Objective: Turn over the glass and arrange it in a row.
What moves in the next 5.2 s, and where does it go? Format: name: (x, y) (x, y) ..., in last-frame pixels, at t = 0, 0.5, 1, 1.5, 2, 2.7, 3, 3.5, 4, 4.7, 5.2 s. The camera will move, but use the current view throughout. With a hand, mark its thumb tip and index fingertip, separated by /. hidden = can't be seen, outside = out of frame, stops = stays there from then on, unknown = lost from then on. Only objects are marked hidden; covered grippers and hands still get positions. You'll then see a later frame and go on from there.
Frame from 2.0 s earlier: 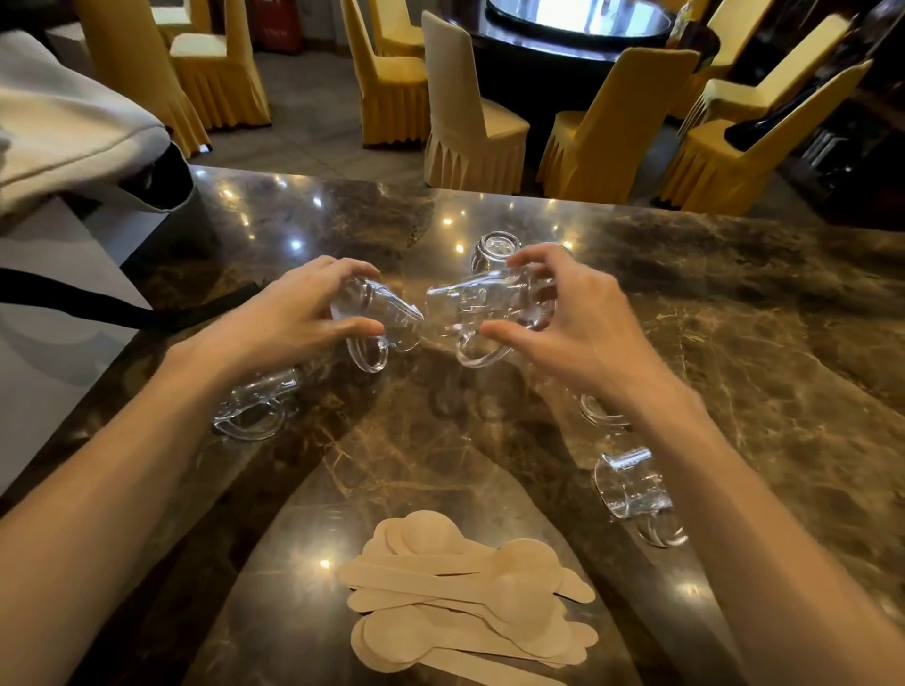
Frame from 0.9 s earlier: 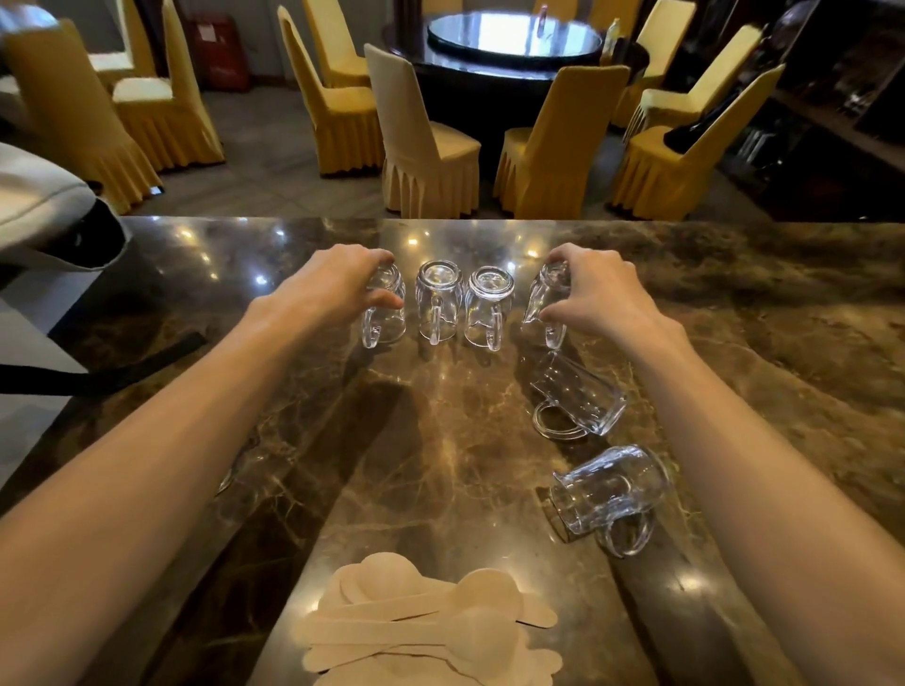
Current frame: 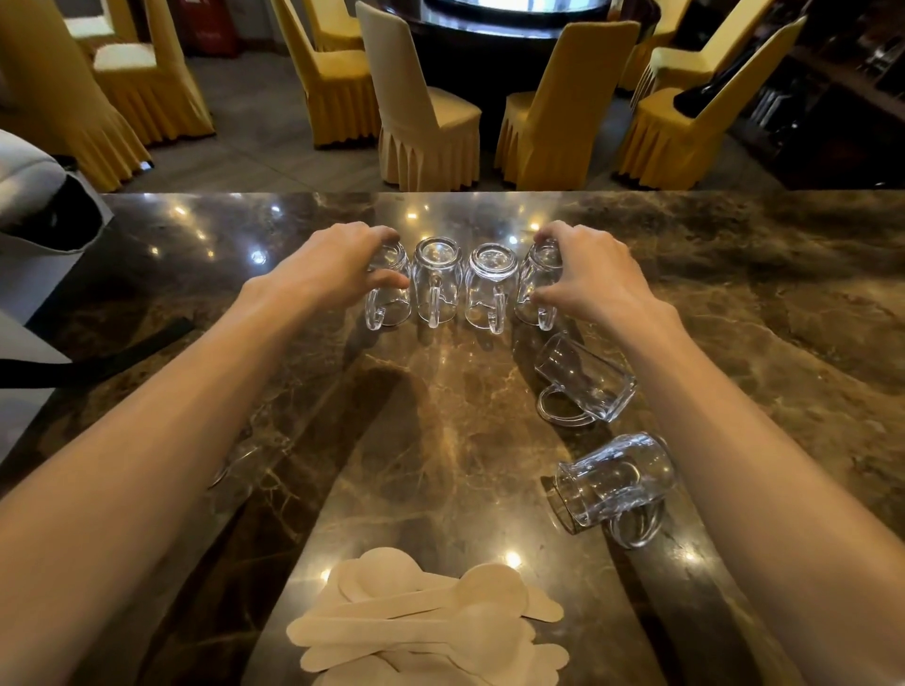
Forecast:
small clear glass mug: (252, 450) (252, 450) (153, 449) (161, 460) (222, 424) (294, 308) (318, 297) (328, 286) stops
small clear glass mug: (584, 379) (584, 379) (583, 383) (583, 388) (580, 384) (624, 319) (608, 301) (597, 289) stops
left hand: (409, 280)/(400, 227) (305, 324)/(294, 274) (178, 445)/(150, 384) (182, 472)/(140, 405) (252, 418)/(209, 344) (318, 295)/(290, 229) (336, 291)/(312, 230) (345, 284)/(324, 224) (349, 283)/(329, 226) (447, 345)/(441, 278) (523, 442)/(524, 374)
right hand: (528, 295)/(537, 235) (558, 344)/(603, 295) (564, 403)/(609, 348) (564, 404)/(611, 355) (564, 387)/(605, 328) (593, 322)/(629, 267) (582, 306)/(612, 250) (578, 293)/(602, 241) (577, 296)/(601, 244) (627, 329)/(663, 277) (641, 462)/(625, 409)

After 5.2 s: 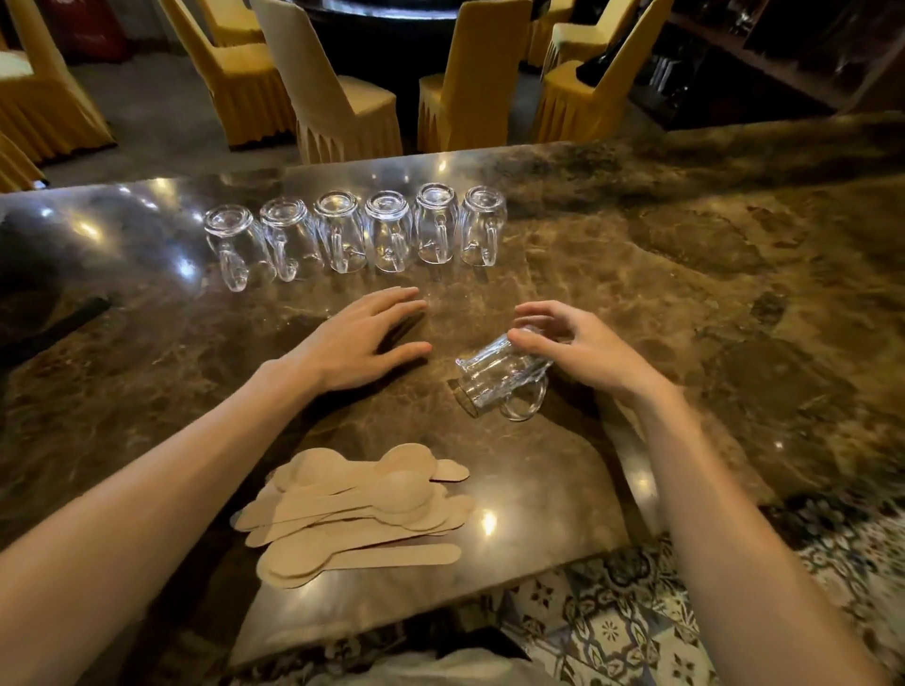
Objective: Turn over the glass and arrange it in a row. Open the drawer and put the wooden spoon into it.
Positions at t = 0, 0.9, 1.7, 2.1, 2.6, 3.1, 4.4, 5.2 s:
small clear glass mug: (502, 373) (506, 372) (557, 227) (534, 220) (527, 217) stops
white drawer with black handle: hidden hidden hidden hidden hidden hidden (361, 643) outside
left hand: (425, 349)/(426, 300) (427, 351)/(427, 307) (425, 346)/(427, 305) (424, 341)/(426, 302) (424, 340)/(427, 299) (400, 334)/(408, 314) (210, 544)/(201, 483) (211, 550)/(192, 487)
right hand: (510, 339)/(508, 312) (532, 381)/(524, 328) (531, 232)/(559, 181) (513, 225)/(533, 178) (507, 229)/(528, 170) (486, 286)/(509, 226) (410, 647)/(388, 651) outside

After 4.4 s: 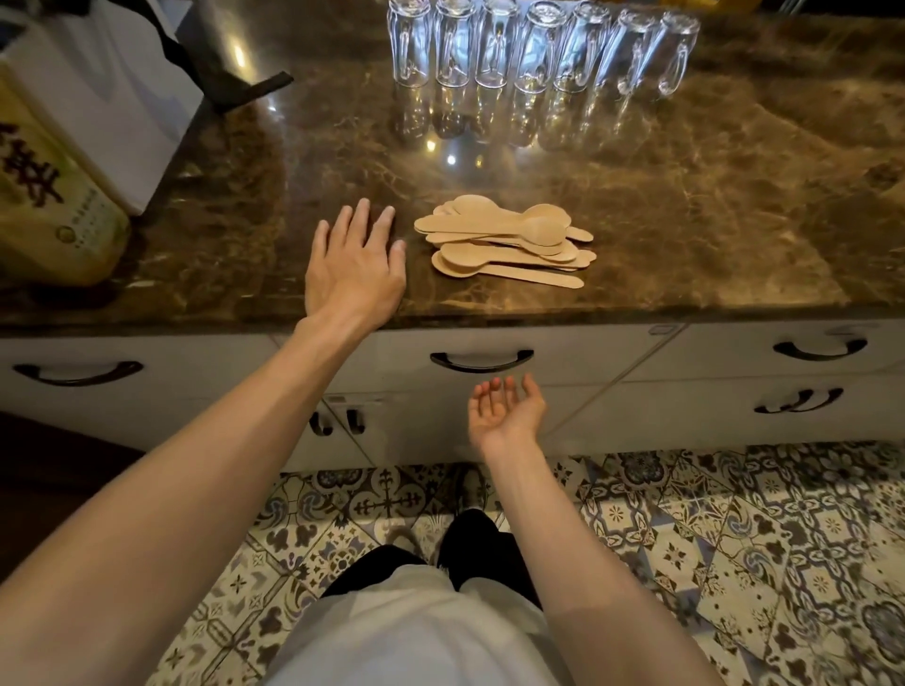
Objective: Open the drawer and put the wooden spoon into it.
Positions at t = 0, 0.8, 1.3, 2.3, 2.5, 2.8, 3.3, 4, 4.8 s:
bunch of wooden spoons: (505, 240) (505, 240) (505, 240) (505, 240) (505, 240) (505, 240) (499, 241) (498, 259) (448, 260)
white drawer with black handle: (478, 362) (486, 377) (480, 435) (473, 467) stops
left hand: (398, 239)/(385, 204) (401, 240)/(382, 202) (402, 243)/(385, 204) (401, 243)/(384, 203) (401, 243)/(384, 203) (402, 242)/(383, 203) (402, 242)/(383, 202) (401, 243)/(384, 202) (400, 258)/(380, 202)
right hand: (516, 370)/(499, 371) (515, 396)/(510, 403) (509, 528)/(526, 532) (603, 534)/(606, 523) (537, 404)/(538, 383) (470, 288)/(486, 241) (503, 293)/(508, 205) (495, 278)/(497, 252) (462, 296)/(458, 263)

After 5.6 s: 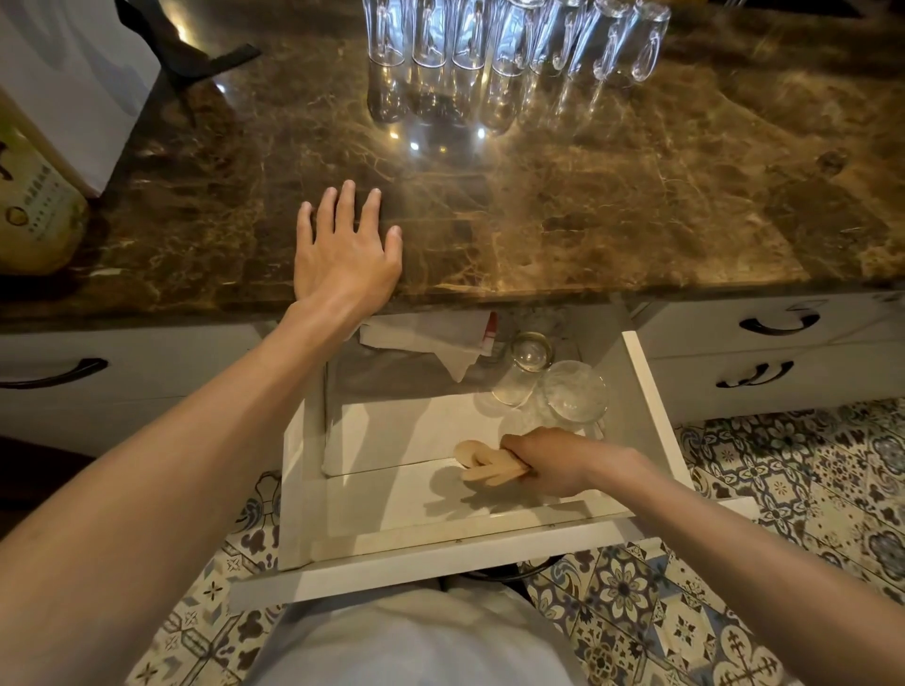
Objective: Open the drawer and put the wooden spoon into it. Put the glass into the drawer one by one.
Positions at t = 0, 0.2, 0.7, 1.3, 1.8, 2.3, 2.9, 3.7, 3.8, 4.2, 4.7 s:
small clear glass mug: (387, 24) (387, 24) (387, 24) (387, 24) (387, 24) (387, 24) (388, 7) outside outside outside (338, 115)
small clear glass mug: (431, 27) (431, 27) (431, 27) (431, 27) (431, 27) (431, 27) (435, 8) outside outside (428, 1) (424, 142)
bunch of wooden spoons: (502, 464) (529, 469) (541, 480) (545, 482) (557, 473) stops
left hand: (392, 226)/(371, 184) (392, 226)/(371, 184) (391, 226)/(371, 184) (392, 224)/(371, 182) (393, 196)/(371, 165) (379, 42)/(375, 41) (387, 25)/(385, 19) (395, 9)/outside (391, 4)/outside (372, 32)/(368, 12) (352, 197)/(356, 163)
right hand: (515, 480)/(510, 465) (546, 483)/(540, 472) (587, 483)/(574, 476) (576, 473)/(574, 464) (477, 201)/(474, 202) (447, 37)/(449, 42) (417, 17)/(416, 30) outside/(417, 17) outside/(417, 17) (420, 33)/(414, 48) (425, 214)/(416, 208)

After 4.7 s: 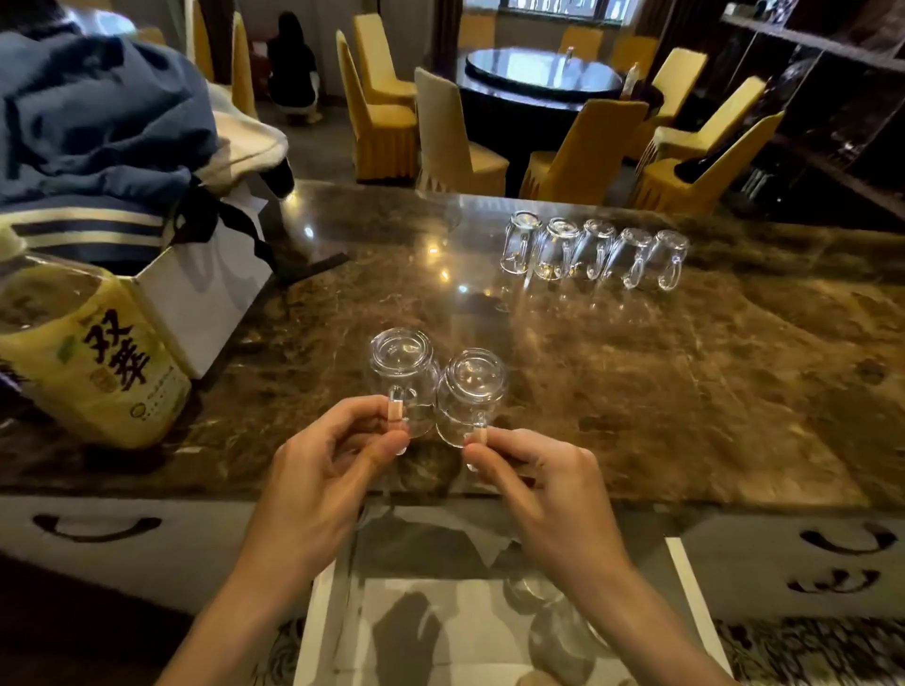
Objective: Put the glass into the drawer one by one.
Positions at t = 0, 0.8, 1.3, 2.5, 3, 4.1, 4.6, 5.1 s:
small clear glass mug: (403, 376) (413, 599) (408, 559) (385, 545) stops
small clear glass mug: (471, 395) (472, 608) (456, 547) (430, 548) stops
small clear glass mug: (519, 243) (519, 243) (519, 243) (519, 243) (519, 243) (517, 244) (509, 246) (443, 336)
small clear glass mug: (556, 249) (556, 249) (556, 249) (556, 249) (556, 249) (555, 251) (555, 251) (508, 347)
left hand: (406, 453)/(413, 422) (410, 667)/(415, 650) (413, 602)/(412, 596) (427, 571)/(404, 548) (517, 311)/(525, 313) (528, 251)/(524, 251) (512, 260)/(514, 256) (448, 378)/(455, 362)
right hand: (466, 459)/(459, 450) (453, 673)/outside (441, 590)/(437, 591) (427, 626)/(442, 601) (545, 344)/(541, 346) (548, 263)/(548, 265) (539, 274)/(539, 274) (501, 394)/(499, 394)

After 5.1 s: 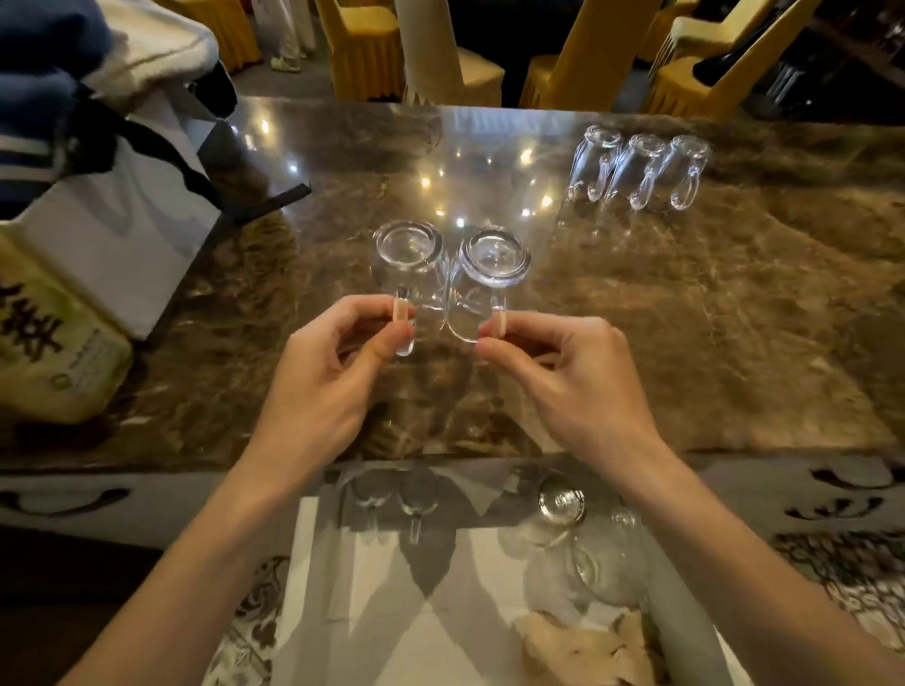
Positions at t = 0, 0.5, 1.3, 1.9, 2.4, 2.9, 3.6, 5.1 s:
small clear glass mug: (409, 273) (361, 476) (394, 582) (373, 576) (369, 563) (379, 539) stops
small clear glass mug: (485, 283) (446, 472) (446, 575) (427, 576) (422, 561) (429, 545) stops
small clear glass mug: (594, 163) (594, 163) (594, 163) (594, 163) (594, 163) (594, 163) (594, 163) (552, 224)
small clear glass mug: (638, 170) (638, 170) (638, 170) (638, 170) (638, 170) (638, 170) (638, 170) (620, 216)
left hand: (410, 325)/(419, 304) (355, 568)/(373, 542) (403, 640)/(400, 627) (379, 620)/(379, 616) (389, 608)/(383, 603) (418, 635)/(416, 593) (582, 187)/(578, 185) (560, 250)/(560, 246)
right hand: (477, 341)/(476, 341) (438, 571)/(439, 551) (456, 636)/(469, 643) (441, 625)/(451, 638) (422, 616)/(425, 604) (461, 605)/(465, 589) (641, 193)/(657, 188) (600, 262)/(602, 254)

